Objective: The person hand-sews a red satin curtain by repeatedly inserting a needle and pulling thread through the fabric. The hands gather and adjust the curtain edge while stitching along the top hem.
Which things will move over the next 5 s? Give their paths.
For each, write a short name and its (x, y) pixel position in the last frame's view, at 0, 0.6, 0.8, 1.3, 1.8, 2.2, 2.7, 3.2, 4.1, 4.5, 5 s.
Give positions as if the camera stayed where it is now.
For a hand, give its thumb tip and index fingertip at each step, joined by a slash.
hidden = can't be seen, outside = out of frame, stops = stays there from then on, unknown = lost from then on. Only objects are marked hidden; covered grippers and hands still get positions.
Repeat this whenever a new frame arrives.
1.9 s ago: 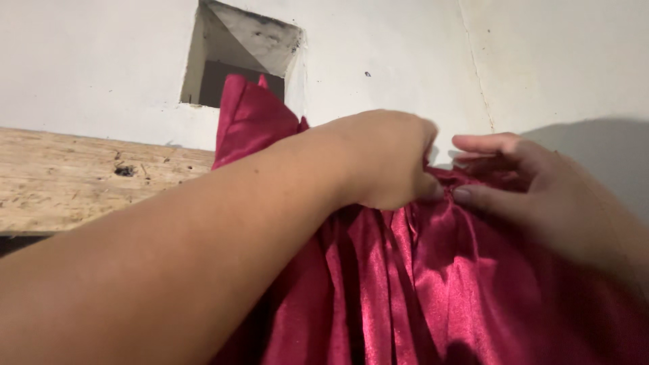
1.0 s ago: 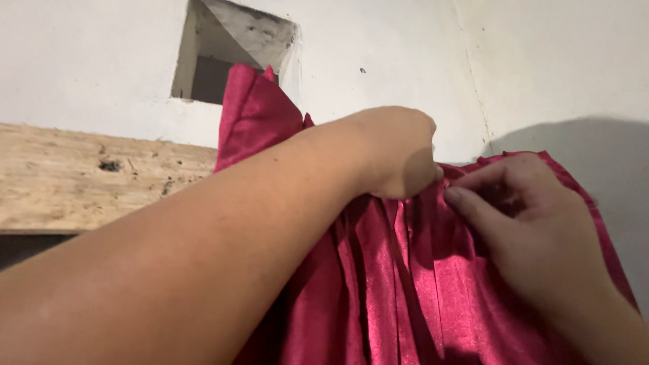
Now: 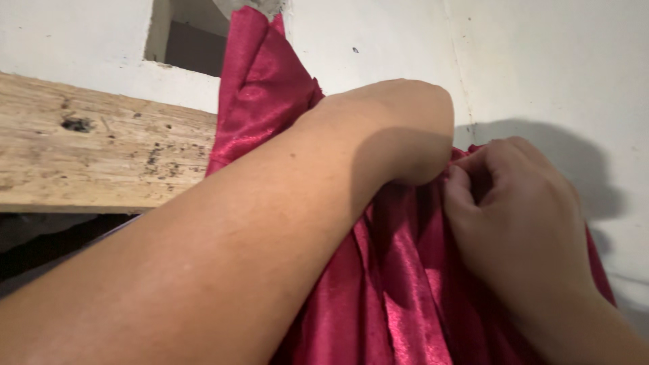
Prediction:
red satin curtain: (406, 253) (408, 255) (406, 254) (404, 248) (410, 249) (408, 254) (422, 243) (419, 239) (415, 242) (404, 246) (414, 248)
left hand: (414, 152)/(414, 158) (415, 147)/(418, 150) (413, 149)/(413, 153) (410, 150)/(414, 153) (409, 153)/(440, 161) (415, 147)/(425, 161) (429, 153)/(410, 149) (425, 138)/(405, 134) (400, 144)/(393, 152) (399, 143)/(393, 151) (406, 137)/(399, 150)
right hand: (453, 173)/(472, 182) (462, 180)/(473, 183) (456, 180)/(472, 185) (453, 176)/(474, 176) (452, 178)/(455, 177) (450, 177)/(452, 174) (453, 174)/(459, 172) (456, 180)/(445, 171) (457, 172)/(454, 171) (452, 174)/(443, 166) (454, 171)/(449, 168)

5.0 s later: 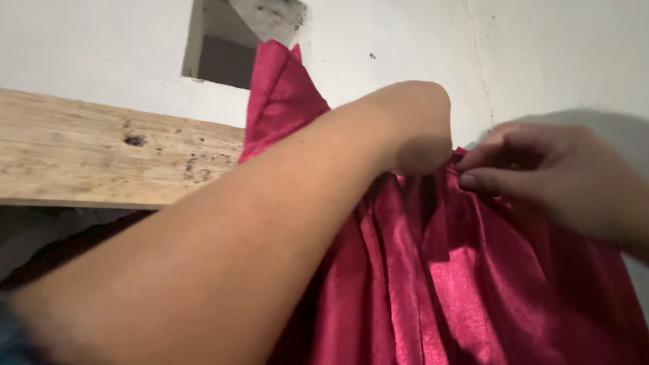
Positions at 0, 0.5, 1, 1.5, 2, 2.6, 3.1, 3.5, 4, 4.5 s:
red satin curtain: (436, 253) (424, 252) (421, 256) (428, 259) (427, 258) (417, 240) (419, 249) (409, 255) (412, 257) (434, 265)
left hand: (422, 148)/(416, 160) (422, 154)/(425, 159) (436, 152)/(452, 140) (454, 166)/(454, 174) (446, 167)/(435, 139) (413, 130)/(432, 106) (438, 165)/(416, 144) (434, 177)/(403, 162) (441, 172)/(409, 167) (437, 174)/(415, 168)
right hand: (471, 178)/(466, 175) (467, 183)/(476, 179) (469, 187)/(473, 172) (482, 206)/(478, 187) (464, 196)/(471, 158) (461, 197)/(466, 175) (461, 179)/(462, 173) (459, 172)/(469, 171) (463, 173)/(478, 181) (460, 177)/(466, 172)

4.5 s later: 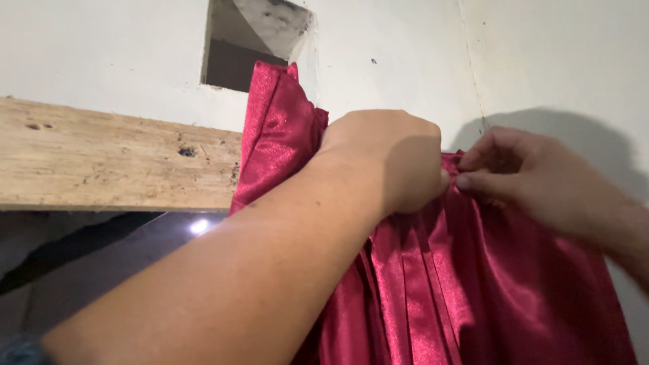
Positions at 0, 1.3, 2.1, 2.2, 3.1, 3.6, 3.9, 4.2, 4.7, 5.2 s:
red satin curtain: (431, 264) (410, 269) (402, 246) (402, 244) (401, 246) (410, 250) (398, 245) (373, 239) (475, 245) (404, 230)
left hand: (434, 175)/(413, 169) (470, 196)/(489, 192) (451, 164)/(440, 157) (445, 185)/(414, 161) (445, 187)/(416, 165) (454, 185)/(444, 158) (462, 147)/(471, 129) (479, 115)/(458, 93) (299, 206)/(314, 144) (321, 36)/(309, 15)
right hand: (457, 177)/(462, 173) (472, 204)/(467, 186) (461, 219)/(466, 176) (463, 216)/(462, 169) (464, 162)/(468, 162) (487, 173)/(492, 166) (473, 175)/(499, 126) (354, 258)/(395, 172) (391, 231)/(409, 165) (446, 132)/(450, 104)

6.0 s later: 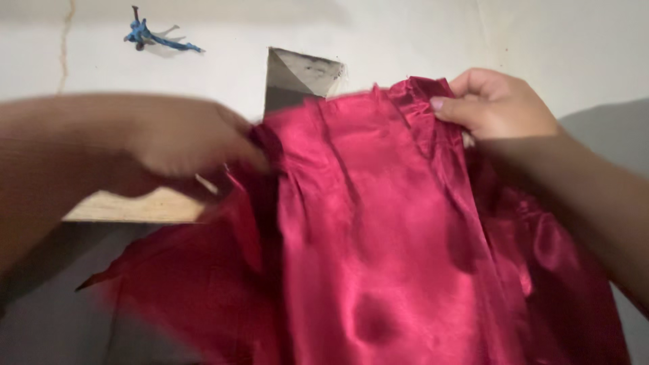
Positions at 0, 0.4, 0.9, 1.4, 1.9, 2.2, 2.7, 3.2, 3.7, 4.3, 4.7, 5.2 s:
red satin curtain: (385, 238) (380, 228) (389, 243) (348, 231) (364, 248) (365, 253) (355, 272) (371, 283) (358, 286) (352, 271) (343, 268) (364, 265)
left hand: (283, 170)/(286, 181) (260, 104)/(260, 101) (324, 119)/(312, 115) (227, 87)/(234, 96) (355, 120)/(332, 125) (306, 121)/(298, 107) (316, 152)/(385, 153) (310, 179)/(343, 175) (330, 180)/(299, 168) (295, 115)/(311, 107) (289, 141)/(277, 125) (305, 111)/(315, 90)
right hand: (435, 105)/(437, 114) (449, 133)/(453, 134) (356, 135)/(368, 147) (389, 118)/(392, 133) (385, 133)/(390, 143) (398, 133)/(384, 122) (419, 156)/(402, 124) (415, 158)/(408, 155) (409, 172)/(408, 171) (386, 163)/(390, 167) (374, 151)/(376, 159) (376, 164)/(394, 175)

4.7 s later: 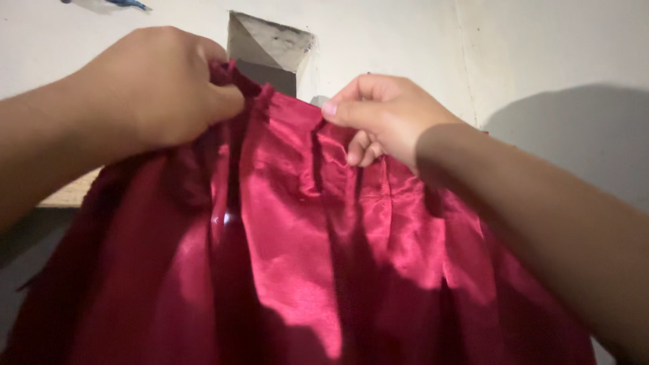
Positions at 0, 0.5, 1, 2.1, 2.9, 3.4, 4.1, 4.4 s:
red satin curtain: (299, 238) (319, 234) (342, 248) (347, 256) (350, 261) (355, 253) (359, 246) (360, 242)
left hand: (236, 101)/(224, 83) (250, 65)/(263, 40) (304, 105)/(298, 92) (338, 154)/(337, 136) (371, 181)/(354, 143) (380, 181)/(378, 174) (386, 181)/(392, 174) (398, 190)/(389, 180)
right hand: (331, 113)/(335, 124) (333, 128)/(353, 141) (365, 159)/(386, 95) (403, 180)/(414, 175) (414, 199)/(430, 174) (426, 194)/(441, 178) (424, 192)/(431, 181) (424, 191)/(427, 186)

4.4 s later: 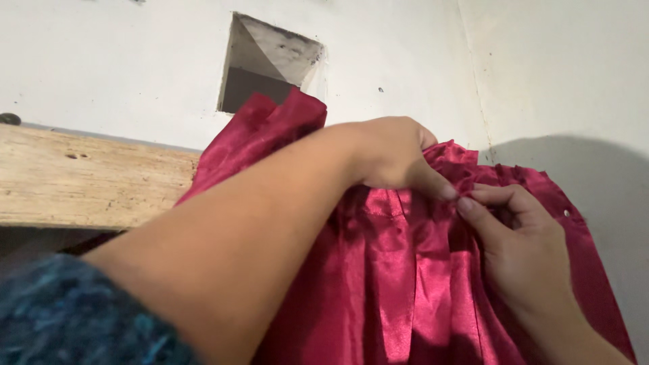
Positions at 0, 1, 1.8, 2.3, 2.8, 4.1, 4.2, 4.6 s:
red satin curtain: (396, 259) (415, 263) (413, 260) (418, 268) (418, 274) (432, 277) (439, 276) (427, 267)
left hand: (451, 204)/(433, 192) (457, 210)/(426, 193) (460, 205)/(443, 195) (464, 216)/(435, 194) (463, 198)/(442, 188) (467, 223)/(445, 205) (476, 219)/(452, 201) (468, 216)/(444, 201)
right hand: (466, 205)/(466, 200) (478, 200)/(462, 184) (481, 194)/(465, 189) (482, 199)/(462, 187) (484, 207)/(469, 188) (478, 210)/(461, 192) (488, 211)/(472, 196) (483, 207)/(500, 202)

